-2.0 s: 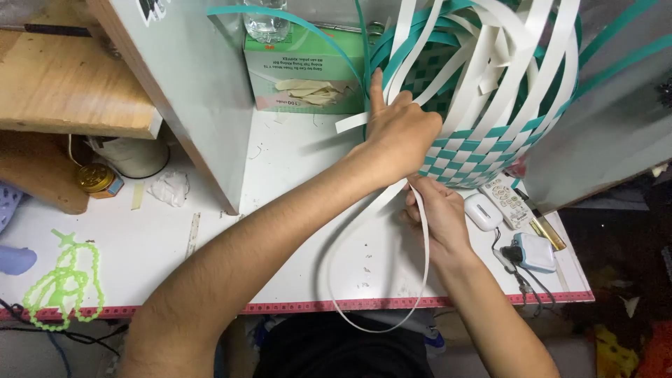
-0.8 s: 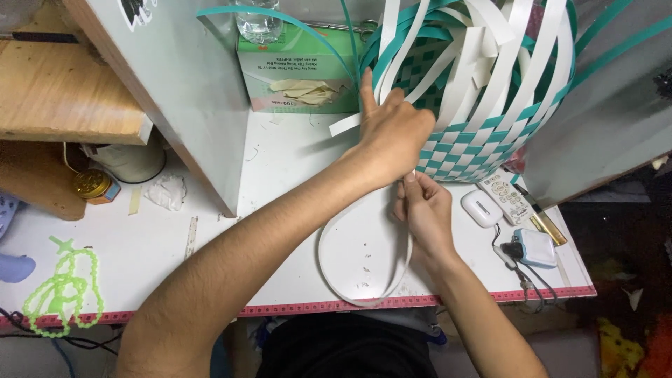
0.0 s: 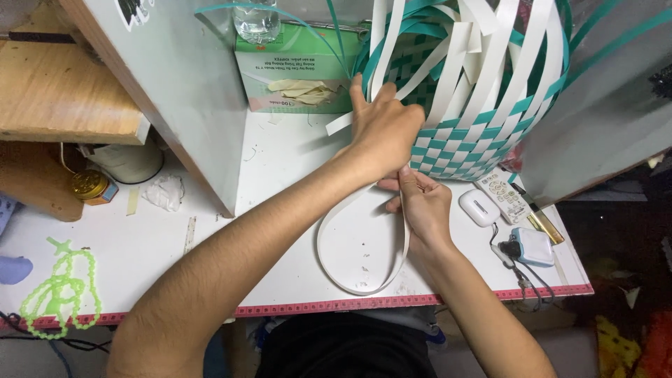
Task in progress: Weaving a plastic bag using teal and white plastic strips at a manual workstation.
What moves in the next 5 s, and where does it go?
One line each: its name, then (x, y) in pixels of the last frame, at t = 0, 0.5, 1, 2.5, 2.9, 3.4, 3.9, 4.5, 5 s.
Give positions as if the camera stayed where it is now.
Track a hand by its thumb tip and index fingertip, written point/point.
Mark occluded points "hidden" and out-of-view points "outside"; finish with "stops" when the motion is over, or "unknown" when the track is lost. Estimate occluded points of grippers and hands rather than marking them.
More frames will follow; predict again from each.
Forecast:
long white plastic strip: (404, 250) (406, 256) (401, 255) (400, 254) (400, 253) (403, 253) (403, 253) (395, 244) (392, 243)
left hand: (401, 141)/(412, 135) (396, 141)/(412, 129) (397, 146)/(410, 125) (393, 141)/(405, 130) (397, 142)/(405, 129) (413, 156)/(402, 136) (406, 145)/(416, 130) (395, 141)/(408, 132) (395, 145)/(407, 133)
right hand: (403, 164)/(389, 171) (401, 169)/(390, 177) (402, 167)/(389, 175) (401, 164)/(391, 175) (402, 164)/(390, 176) (401, 164)/(387, 175) (397, 178)/(382, 186) (397, 169)/(385, 177) (397, 164)/(386, 176)

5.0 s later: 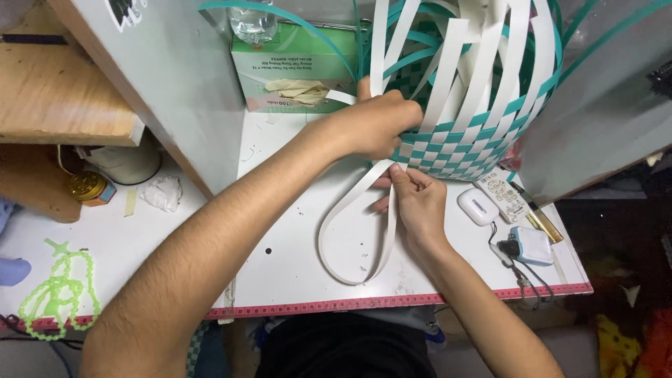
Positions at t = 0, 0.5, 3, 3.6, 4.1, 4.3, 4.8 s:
long white plastic strip: (390, 242) (393, 246) (535, 34) (508, 142) (532, 233) (414, 262) (448, 254)
left hand: (392, 144)/(405, 132) (396, 148)/(409, 132) (403, 143)/(404, 133) (368, 122)/(385, 131) (396, 132)/(414, 117) (398, 135)/(413, 119) (400, 139)/(420, 122)
right hand: (394, 162)/(383, 175) (415, 153)/(415, 141) (582, 52)/(614, 12) (622, 103)/(559, 113) outside/(655, 236) (566, 209)/(537, 236) (419, 159)/(407, 179)

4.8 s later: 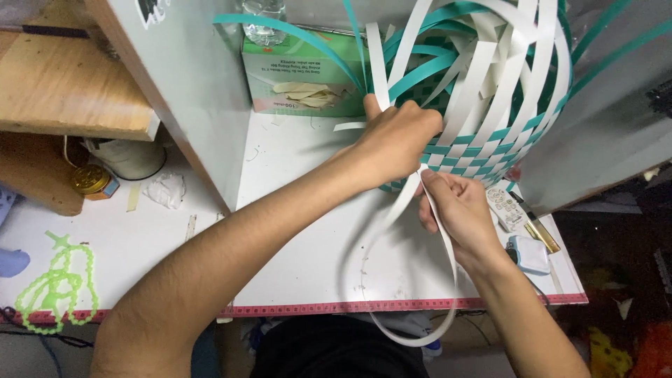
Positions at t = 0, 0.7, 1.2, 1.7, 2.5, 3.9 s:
long white plastic strip: (452, 268) (424, 267) (422, 266) (424, 261) (414, 253) (417, 245)
left hand: (407, 151)/(427, 135) (413, 152)/(432, 126) (414, 151)/(431, 126) (416, 151)/(434, 129) (425, 147)/(437, 146) (440, 126)/(446, 132)
right hand: (425, 171)/(413, 191) (425, 164)/(413, 184) (421, 175)/(410, 184) (422, 165)/(416, 182) (422, 185)/(415, 199) (422, 174)/(411, 183)

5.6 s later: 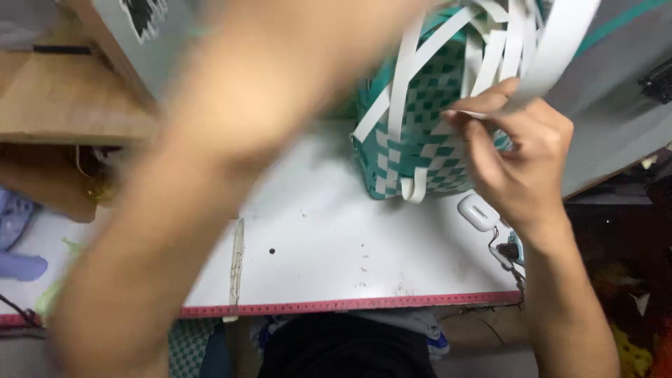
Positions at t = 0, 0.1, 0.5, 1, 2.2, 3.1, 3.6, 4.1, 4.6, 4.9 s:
teal and white woven bag: (441, 113) (449, 114) (440, 109) (447, 113) (440, 108) (438, 103) (438, 98) stops
long white plastic strip: (546, 58) (511, 55) (507, 62) (480, 67) (505, 77) hidden hidden hidden hidden hidden
white plastic strip: hidden hidden hidden hidden hidden (386, 97) (386, 97) (381, 172) (371, 200) (382, 253)
right hand: (457, 108)/(448, 121) (456, 101)/(458, 128) (475, 69)/(476, 101) outside/(518, 35) (416, 173)/(513, 129) (396, 204)/(401, 176) (370, 206)/(383, 168) (372, 202)/(380, 184) (360, 241)/(368, 234) (366, 287)/(361, 291)

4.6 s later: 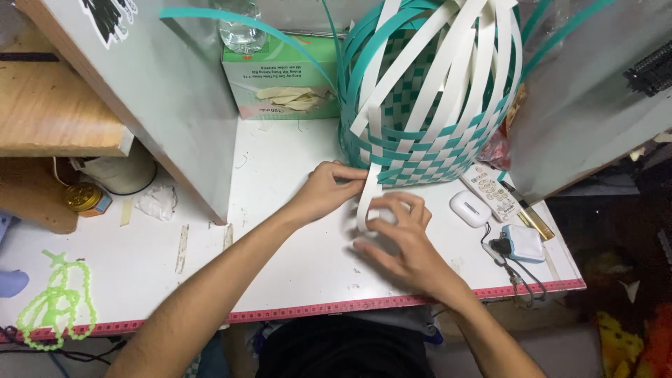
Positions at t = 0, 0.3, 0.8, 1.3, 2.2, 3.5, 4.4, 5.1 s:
white plastic strip: (365, 205) (377, 262) (402, 245) (378, 230) (354, 215) (360, 216) (385, 180) (475, 93)
left hand: (370, 181)/(380, 171) (365, 177)/(380, 169) (365, 171)/(376, 169) (366, 178)/(379, 171) (364, 153)/(364, 159) (355, 155)/(359, 164) (453, 121)/(456, 104) (367, 121)/(423, 115)
right hand: (355, 244)/(363, 236) (363, 291)/(358, 295) (443, 232)/(429, 225) (393, 209)/(383, 210) (379, 183)/(370, 185) (382, 165)/(377, 168) (405, 163)/(400, 166) (433, 140)/(436, 145)

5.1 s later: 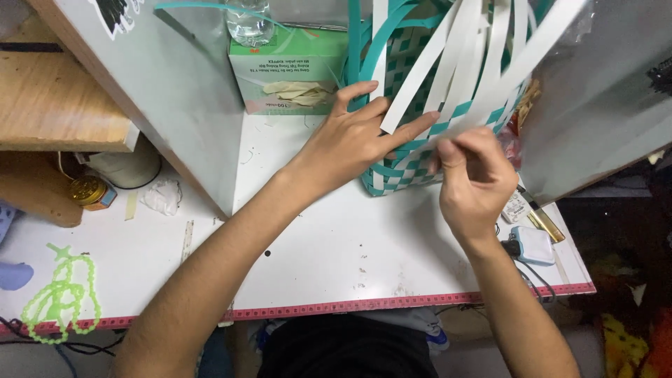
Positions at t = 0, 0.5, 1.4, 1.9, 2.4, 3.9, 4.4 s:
teal and white woven bag: (439, 100) (435, 97) (444, 97) (450, 98) (454, 96) (448, 90) (444, 91)
white plastic strip: (494, 94) (447, 111) (418, 191) (428, 197) (423, 191) (373, 197) (369, 193)
left hand: (375, 120)/(434, 115) (391, 127)/(391, 149) (386, 127)/(384, 153) (406, 141)/(391, 147) (400, 151)/(381, 157) (379, 146)/(385, 133) (389, 139)/(388, 147)
right hand: (444, 142)/(447, 146) (440, 133)/(442, 136) (427, 200)/(425, 227) (448, 207)/(441, 236) (441, 187)/(436, 216) (385, 175)/(385, 188) (391, 162)/(384, 192)

